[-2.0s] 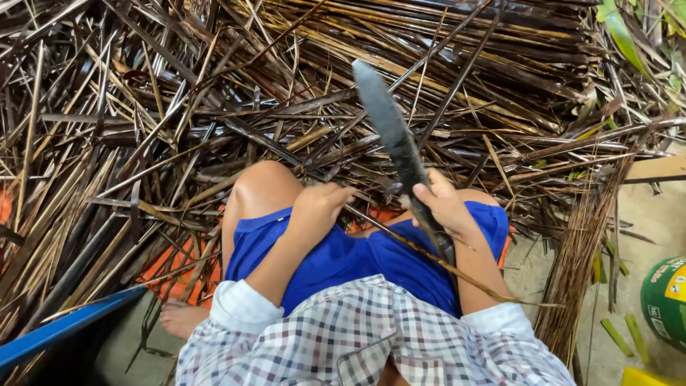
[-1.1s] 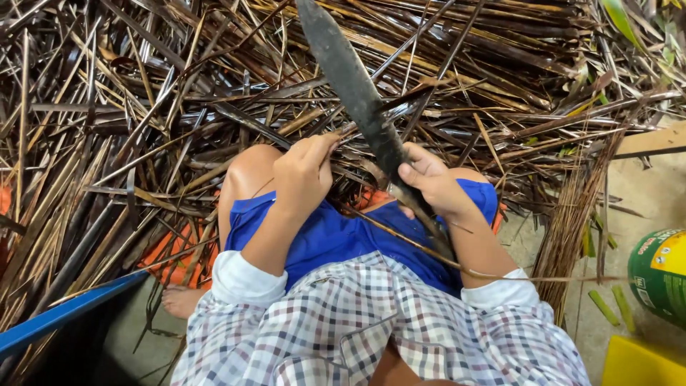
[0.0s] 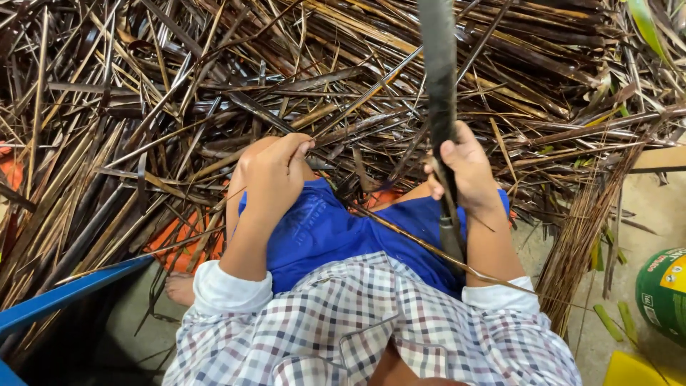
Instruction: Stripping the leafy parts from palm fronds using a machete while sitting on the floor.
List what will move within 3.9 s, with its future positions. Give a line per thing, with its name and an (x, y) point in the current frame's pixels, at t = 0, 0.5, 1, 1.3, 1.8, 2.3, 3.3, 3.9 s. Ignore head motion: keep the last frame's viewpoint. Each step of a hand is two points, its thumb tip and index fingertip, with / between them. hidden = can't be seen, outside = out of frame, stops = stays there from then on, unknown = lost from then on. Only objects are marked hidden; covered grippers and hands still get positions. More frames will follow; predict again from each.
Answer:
machete: (443, 120) (414, 135) (391, 170) (398, 178) (400, 178) (400, 178) (415, 172) (462, 152)
thin palm leaf midrib: (362, 102) (349, 98) (356, 114) (457, 274) (592, 259) hidden hidden hidden
left hand: (306, 143)/(313, 144) (300, 137)/(303, 134) (309, 150)/(310, 153) (375, 189)/(374, 192) (305, 148)/(317, 140) (333, 154)/(337, 145) (366, 70)/(362, 50) (373, 149)/(361, 150)
right hand: (442, 144)/(440, 133) (416, 170)/(413, 161) (387, 162)/(395, 145) (401, 192)/(402, 166) (588, 285)/(584, 276) (595, 290)/(581, 298) (411, 178)/(410, 165) (460, 153)/(462, 146)

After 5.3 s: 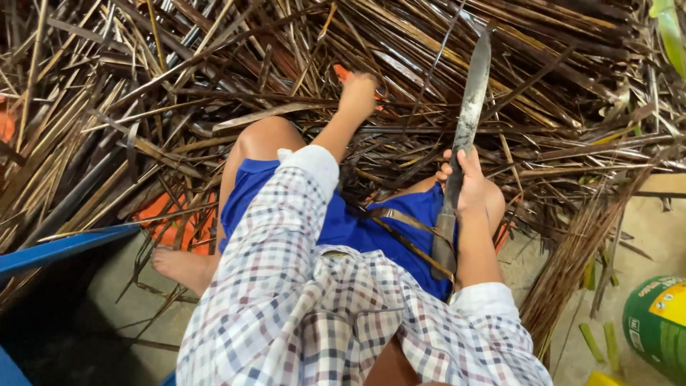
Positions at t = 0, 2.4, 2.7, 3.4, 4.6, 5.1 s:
machete: (462, 148) (473, 138) (474, 133) (468, 138) (467, 148) (466, 149)
right hand: (459, 150)/(465, 142) (470, 137)/(473, 135) (473, 132)/(477, 130) (465, 143)/(467, 139) stops

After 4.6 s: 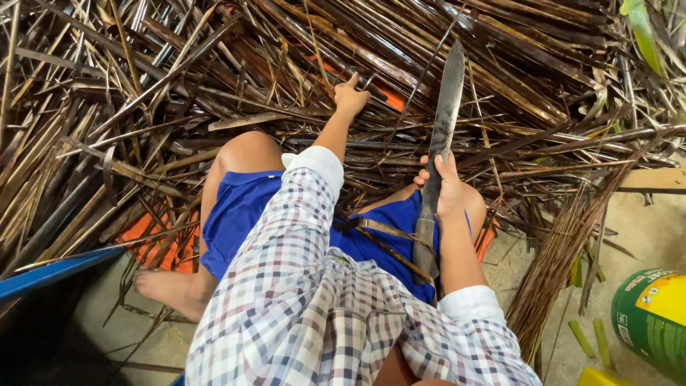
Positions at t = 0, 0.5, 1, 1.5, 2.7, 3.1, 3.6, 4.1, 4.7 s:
machete: (438, 157) (438, 158) (433, 161) (457, 173) (327, 166) (330, 183) (339, 161) (328, 165) (331, 167)
long brown palm leaflet: hidden hidden (338, 34) (368, 53) (407, 113) (399, 131) (491, 154) (397, 112) (444, 126)
left hand: (370, 95)/(358, 74) (354, 82)/(343, 79) (368, 57)/(365, 61) (360, 98)/(371, 89) (334, 181)/(342, 172) (325, 187)/(332, 192) (329, 172)/(343, 165) (332, 171)/(337, 180) (331, 166)/(333, 176)
right hand: (436, 156)/(440, 151) (435, 155)/(438, 150) (432, 157)/(433, 149) (454, 183)/(449, 177) (336, 207)/(349, 153) (335, 216)/(354, 159) (349, 192)/(353, 153) (335, 199)/(347, 152) (338, 192)/(344, 150)

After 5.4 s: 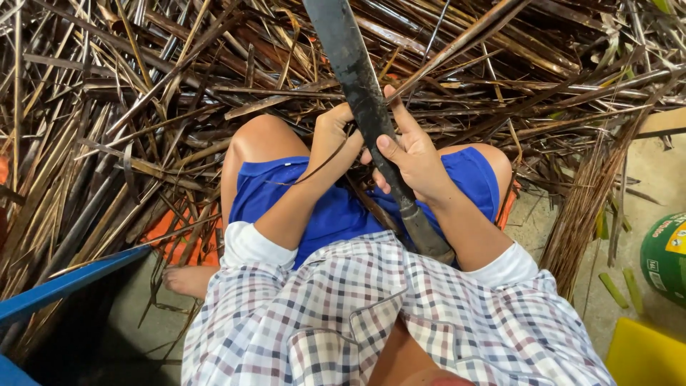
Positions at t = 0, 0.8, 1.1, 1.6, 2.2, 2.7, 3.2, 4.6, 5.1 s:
machete: (369, 107) (445, 92) (494, 72) (551, 68) (572, 85) (405, 88) (364, 103) (400, 100) (420, 101)
long brown palm leaflet: (456, 45) (454, 61) (462, 67) (492, 75) (543, 95) (501, 83) (480, 191) (489, 110) (469, 139)
left hand: (375, 118)/(382, 118) (332, 135)/(335, 141) (289, 136)/(288, 151) (194, 136)/(187, 105) (114, 122)/(120, 120) (341, 90)/(347, 63) (350, 121)/(356, 127) (325, 133)/(339, 118) (316, 136)/(339, 124)
right hand: (379, 137)/(388, 87) (443, 89)/(452, 58) (493, 67)/(508, 38) (554, 61)/(565, 43) (585, 66)/(610, 48) (414, 128)/(437, 65) (385, 157)/(389, 93) (411, 148)/(423, 84) (420, 140)/(436, 81)

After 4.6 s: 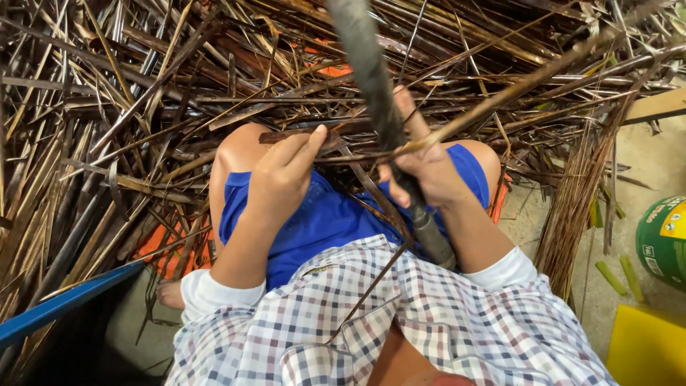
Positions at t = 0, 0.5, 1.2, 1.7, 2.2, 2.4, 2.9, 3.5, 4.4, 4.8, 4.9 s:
machete: (383, 109) (403, 110) (461, 100) (407, 101) (448, 90) (460, 93) (480, 92) (508, 89) (499, 85) (547, 91) (550, 92)
long brown palm leaflet: (472, 116) (453, 146) (469, 115) (466, 149) (462, 142) (466, 138) (472, 141) (478, 136) (476, 136) (472, 120) (472, 122)
left hand: (309, 147)/(322, 131) (300, 152)/(321, 138) (272, 175)/(291, 160) (293, 173)/(308, 160) (272, 178)/(288, 164) (254, 179)/(274, 166) (245, 193)/(259, 181) (172, 184)/(198, 177) (153, 181)/(176, 177) (141, 185)/(148, 186) (136, 187)/(147, 186)
right hand: (396, 157)/(405, 92) (405, 148)/(418, 88) (462, 132)/(478, 72) (419, 163)/(435, 97) (444, 151)/(466, 80) (454, 146)/(478, 75) (473, 141)/(504, 74) (497, 133)/(533, 70) (488, 135)/(527, 68) (535, 110)/(591, 60) (538, 107)/(596, 61)

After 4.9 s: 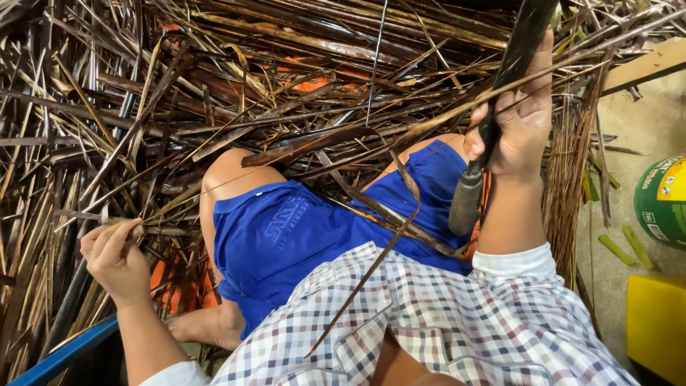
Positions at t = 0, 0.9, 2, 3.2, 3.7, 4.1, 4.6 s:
machete: (508, 77) (322, 115) (409, 97) (463, 85) (471, 83) stops
long brown palm leaflet: (439, 117) (417, 163) (439, 126) (444, 128) stops
left hand: (128, 225)/(138, 222) (300, 142)/(301, 134) (292, 181)/(296, 191) (238, 221)/(240, 239) (205, 232)/(213, 240) (169, 243)/(175, 236) (156, 253)/(156, 240)
right hand: (498, 94)/(548, 41) (367, 175)/(367, 97) (420, 143)/(428, 71) (458, 126)/(486, 56) (467, 123)/(498, 55) (471, 123)/(503, 53) (470, 123)/(504, 56)

